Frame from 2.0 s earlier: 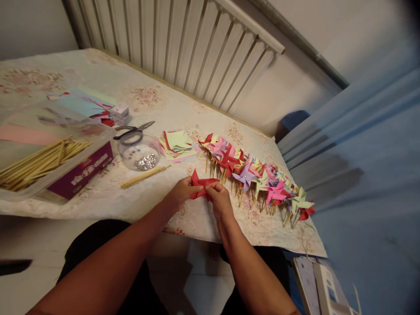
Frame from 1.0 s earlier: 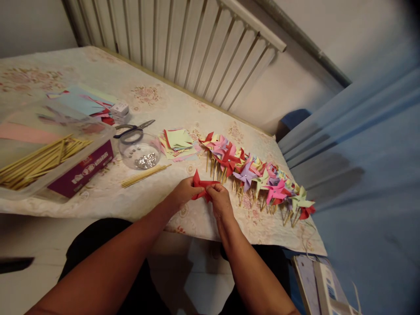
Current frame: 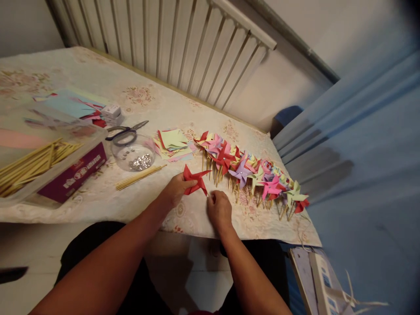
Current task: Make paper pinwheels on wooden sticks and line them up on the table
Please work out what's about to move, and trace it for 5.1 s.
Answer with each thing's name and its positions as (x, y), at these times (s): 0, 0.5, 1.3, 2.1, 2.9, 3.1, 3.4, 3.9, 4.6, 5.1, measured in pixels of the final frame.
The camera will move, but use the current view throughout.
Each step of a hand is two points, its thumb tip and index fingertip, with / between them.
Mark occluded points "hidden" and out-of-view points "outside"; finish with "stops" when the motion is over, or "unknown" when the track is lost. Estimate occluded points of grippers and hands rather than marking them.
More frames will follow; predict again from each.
red paper pinwheel: (196, 180) (197, 180) (203, 194) (204, 196) (216, 219) (228, 234) (238, 259) (237, 275) (244, 285) (244, 283)
thin wooden stick: (209, 195) (213, 189) (222, 193) (223, 195) (239, 208) (245, 218) (254, 241) (253, 269) (254, 277) (252, 280)
left hand: (200, 183)/(199, 178) (202, 184)/(200, 178) (208, 197)/(203, 196) (207, 201)/(203, 199) (221, 221)/(213, 217) (236, 238)/(225, 231) (249, 263)/(233, 254) (247, 266)/(227, 263) (253, 276)/(233, 267) (253, 278)/(233, 269)
right hand: (211, 198)/(209, 196) (215, 197)/(215, 195) (223, 197)/(221, 196) (223, 197)/(222, 194) (242, 215)/(236, 208) (248, 225)/(242, 218) (259, 251)/(249, 242) (259, 272)/(245, 255) (261, 288)/(244, 269) (257, 295)/(244, 272)

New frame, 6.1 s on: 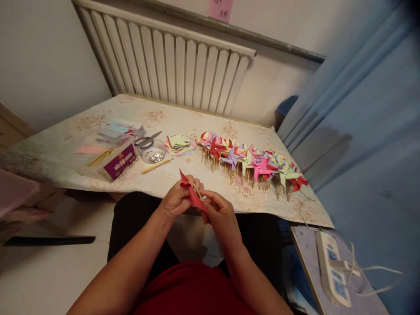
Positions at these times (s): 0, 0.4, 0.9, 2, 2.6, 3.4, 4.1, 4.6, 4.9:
red paper pinwheel: (192, 192) (192, 192) (192, 192) (191, 190) (191, 189) (196, 174) (198, 160) (192, 159) (194, 159)
thin wooden stick: (200, 198) (200, 198) (201, 198) (201, 198) (201, 199) (206, 192) (203, 174) (197, 172) (198, 171)
left hand: (194, 189)/(190, 190) (194, 189)/(189, 189) (194, 188)/(191, 185) (198, 188)/(193, 187) (198, 188)/(192, 187) (200, 176)/(196, 170) (201, 161)/(200, 159) (194, 158)/(193, 158) (188, 153)/(192, 159)
right hand: (202, 203)/(196, 193) (202, 204)/(196, 193) (202, 202)/(196, 192) (203, 202)/(196, 192) (204, 202)/(195, 192) (209, 198)/(207, 200) (205, 179)/(203, 182) (200, 177)/(199, 180) (200, 175)/(199, 178)

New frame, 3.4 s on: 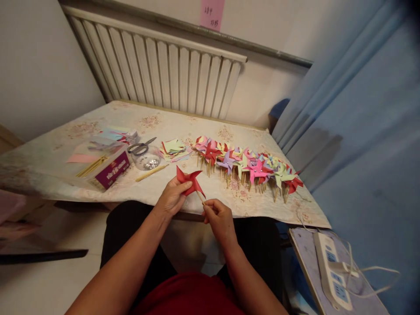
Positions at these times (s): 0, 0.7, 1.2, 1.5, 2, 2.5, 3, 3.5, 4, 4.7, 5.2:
red paper pinwheel: (190, 181) (194, 166) (187, 165) (189, 165) (192, 166) (193, 165) (193, 164) (198, 165) (209, 171) (218, 176) (220, 175)
thin wooden stick: (201, 199) (199, 180) (193, 178) (194, 177) (195, 177) (196, 177) (196, 176) (200, 176) (211, 181) (223, 188) (226, 188)
left hand: (194, 183)/(191, 177) (196, 166)/(195, 164) (189, 164)/(189, 164) (183, 158)/(187, 165) (189, 169)/(186, 171) (191, 168)/(188, 171) (190, 168)/(188, 171) (191, 170)/(189, 171) (188, 172)/(189, 174) (189, 176)/(189, 176) (191, 178)/(190, 176)
right hand: (204, 206)/(202, 208) (201, 185)/(199, 188) (196, 183)/(195, 186) (196, 181)/(196, 184) (196, 181)/(196, 184) (197, 181)/(196, 183) (197, 180)/(197, 183) (200, 181)/(199, 182) (213, 186)/(211, 187) (226, 194)/(224, 193) (228, 194)/(226, 193)

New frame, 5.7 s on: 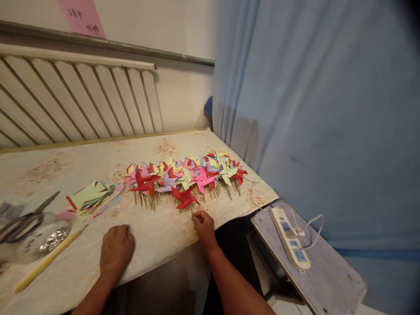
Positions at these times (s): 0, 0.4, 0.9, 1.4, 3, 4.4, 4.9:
red paper pinwheel: (186, 198) (201, 193) (214, 186) (223, 184) (238, 176) stops
thin wooden stick: (193, 211) (209, 204) (220, 198) (229, 197) (239, 189) stops
right hand: (194, 218)/(192, 218) (213, 210)/(211, 211) (223, 205)/(220, 206) (232, 203)/(228, 204) (241, 196)/(238, 195) stops

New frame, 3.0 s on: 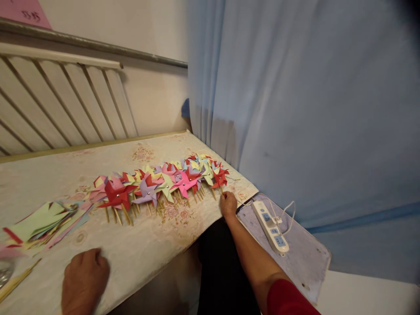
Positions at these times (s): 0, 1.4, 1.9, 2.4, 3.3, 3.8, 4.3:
thin wooden stick: (222, 189) (222, 190) (222, 191) (223, 192) (223, 199) stops
right hand: (224, 195)/(222, 195) (224, 196)/(222, 196) (225, 196)/(222, 196) (224, 201)/(221, 201) (222, 208)/(222, 207) unknown

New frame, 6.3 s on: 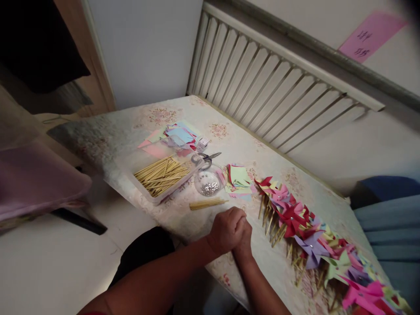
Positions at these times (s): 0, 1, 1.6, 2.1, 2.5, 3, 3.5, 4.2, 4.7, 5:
bunch of green and red paper squares: (239, 176) (239, 176) (239, 176) (238, 173) (238, 172) (238, 171) (237, 172) (236, 172) (239, 170) (249, 167)
left hand: (240, 219)/(244, 222) (240, 212)/(239, 214) stops
right hand: (233, 218)/(227, 219) (240, 181)/(237, 177) (240, 179)/(237, 183) (239, 183)/(236, 179) (242, 178)/(239, 183) (239, 181)/(236, 175) (236, 182)/(234, 176) (238, 179)/(235, 174) (245, 174)/(241, 179) (256, 171)/(252, 175)

